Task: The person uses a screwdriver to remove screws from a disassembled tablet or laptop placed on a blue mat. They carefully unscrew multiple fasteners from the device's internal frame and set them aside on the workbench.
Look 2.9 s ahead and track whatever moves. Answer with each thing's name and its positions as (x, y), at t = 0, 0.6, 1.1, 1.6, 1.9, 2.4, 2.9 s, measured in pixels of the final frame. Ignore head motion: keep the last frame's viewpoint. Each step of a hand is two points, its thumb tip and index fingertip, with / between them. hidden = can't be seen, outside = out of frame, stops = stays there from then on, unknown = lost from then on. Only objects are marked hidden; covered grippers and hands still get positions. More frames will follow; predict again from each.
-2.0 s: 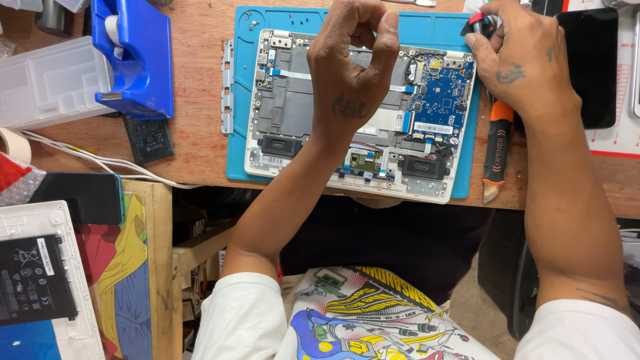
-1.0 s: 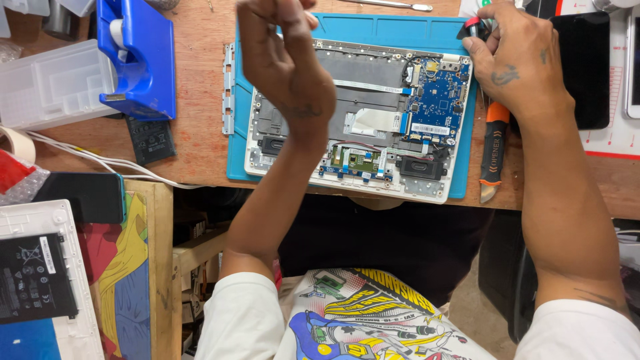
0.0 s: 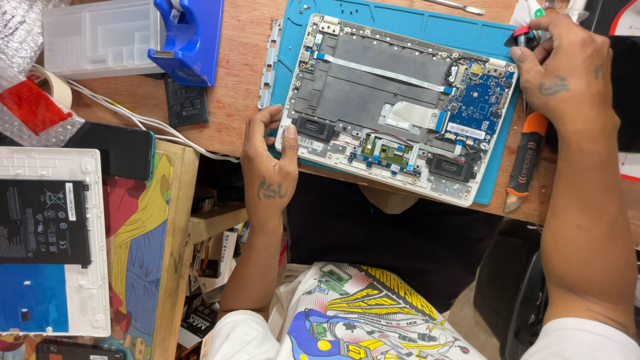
silver precision screwdriver with red cap: (524, 37) (526, 28) (516, 36) (526, 32) (520, 32) (509, 43) (507, 56)
left hand: (293, 125)/(281, 108) (295, 137)/(279, 116) (236, 145)/(230, 130) (114, 182)/(111, 173) outside (82, 234)/outside (71, 245)/outside
right hand: (521, 55)/(537, 31) (523, 48)/(537, 31) (511, 53)/(527, 35) (521, 54)/(535, 37) (513, 49)/(522, 35) (502, 52)/(507, 50) (505, 73)/(513, 60)

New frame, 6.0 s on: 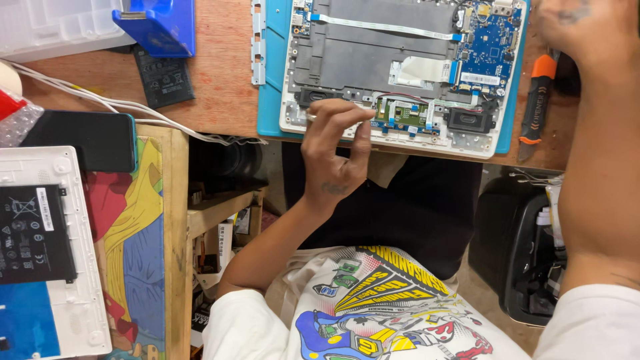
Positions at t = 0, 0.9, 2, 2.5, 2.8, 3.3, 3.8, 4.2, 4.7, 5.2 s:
silver precision screwdriver with red cap: hidden (480, 138) (467, 125) (454, 129) (450, 129) (452, 129) (457, 130) (460, 128) stops
left hand: (365, 118)/(369, 108) (373, 93)/(377, 82) (369, 93)/(374, 81) (367, 94)/(372, 83) (368, 95)/(373, 84) (387, 106)/(394, 94) (389, 121)/(407, 107) (388, 121)/(408, 107) (391, 128)/(411, 115) (391, 127)/(409, 113)

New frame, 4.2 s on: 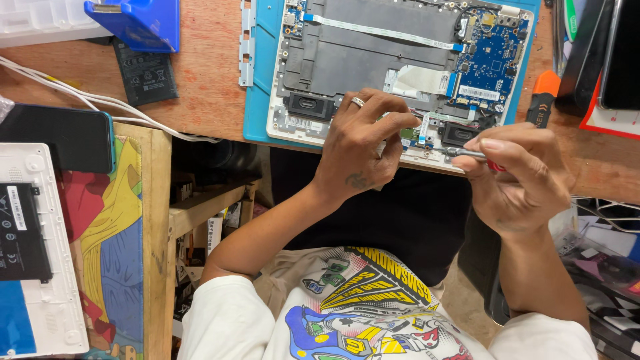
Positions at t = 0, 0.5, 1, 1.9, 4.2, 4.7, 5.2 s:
silver precision screwdriver with red cap: (467, 154) (467, 151) (467, 150) (485, 142) (533, 140) (447, 140) (397, 120)
right hand: (452, 159)/(487, 135) (462, 154)/(491, 131) (459, 151)/(488, 126) (473, 147)/(527, 115) (522, 145)/(604, 116) (435, 144)/(480, 117) (389, 128)/(416, 92)

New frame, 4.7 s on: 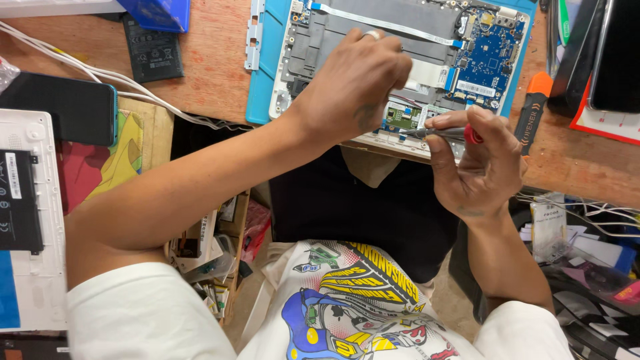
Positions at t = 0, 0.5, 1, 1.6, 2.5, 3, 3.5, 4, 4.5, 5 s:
silver precision screwdriver with red cap: (445, 133) (398, 111) (389, 111) (372, 115) (374, 114) (376, 114) (369, 113) (374, 121) stops
left hand: (379, 84)/(392, 85) (350, 133)/(353, 115) (354, 134)/(348, 116) (359, 127)/(351, 115) (355, 130)/(351, 118) (355, 124)/(356, 116) (355, 125)/(355, 119) (353, 124)/(356, 121) stops
right hand: (432, 138)/(477, 110) (390, 120)/(418, 83) (381, 122)/(404, 85) (357, 121)/(367, 93) (376, 127)/(357, 108) (368, 122)/(370, 94) (367, 123)/(374, 90) (365, 126)/(373, 98) (371, 134)/(374, 101) (365, 126)/(374, 94)

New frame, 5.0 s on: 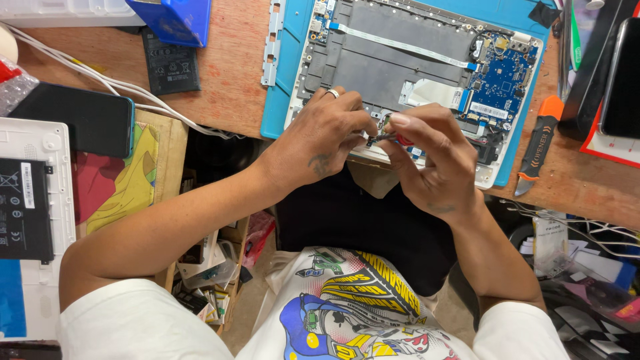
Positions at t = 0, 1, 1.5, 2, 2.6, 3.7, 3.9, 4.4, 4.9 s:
silver precision screwdriver with red cap: (390, 137) (602, 108) (621, 140) (620, 166) (463, 169) (464, 170) (465, 170) (476, 167) (457, 168)
left hand: (363, 139)/(372, 136) (398, 56)/(388, 62) unknown
right hand: (381, 143)/(395, 114) (577, 116)/outside (607, 142)/outside (586, 164)/(605, 147) (448, 166)/(456, 150) (452, 160)/(452, 146) (454, 159)/(453, 146) (464, 154)/(460, 146) (436, 162)/(444, 148)

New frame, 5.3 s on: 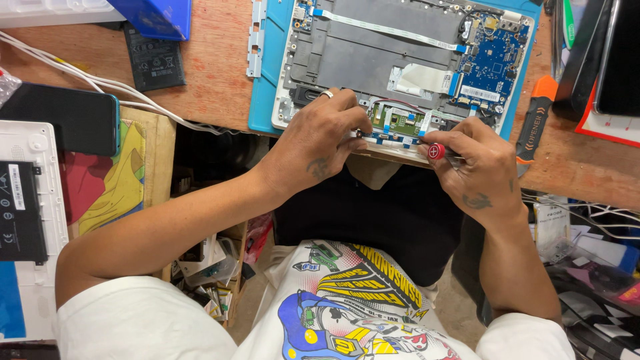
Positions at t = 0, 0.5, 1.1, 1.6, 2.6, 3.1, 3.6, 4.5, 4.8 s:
silver precision screwdriver with red cap: (439, 152) (441, 155) (442, 165) (443, 166) (460, 169) (449, 167) (461, 166) (449, 173) (488, 181)
narrow blue circuit board strip: (393, 139) (393, 140) (393, 141) (395, 138) (400, 134) (398, 136) (396, 138) (398, 140) (403, 149)
left hand: (364, 143)/(364, 131) (366, 148)/(363, 133) (365, 151)/(363, 136) (367, 146)/(364, 133) (370, 137)/(366, 130) (369, 136)/(366, 130) (370, 127)/(368, 123) (363, 139)/(361, 130) (368, 133)/(368, 118)
right hand: (424, 147)/(428, 133) (425, 145)/(429, 136) (422, 147)/(429, 138) (421, 145)/(429, 136) (442, 147)/(448, 134) (434, 147)/(442, 140) (447, 140)/(451, 138) (429, 152)/(437, 137) (448, 155)/(454, 154)

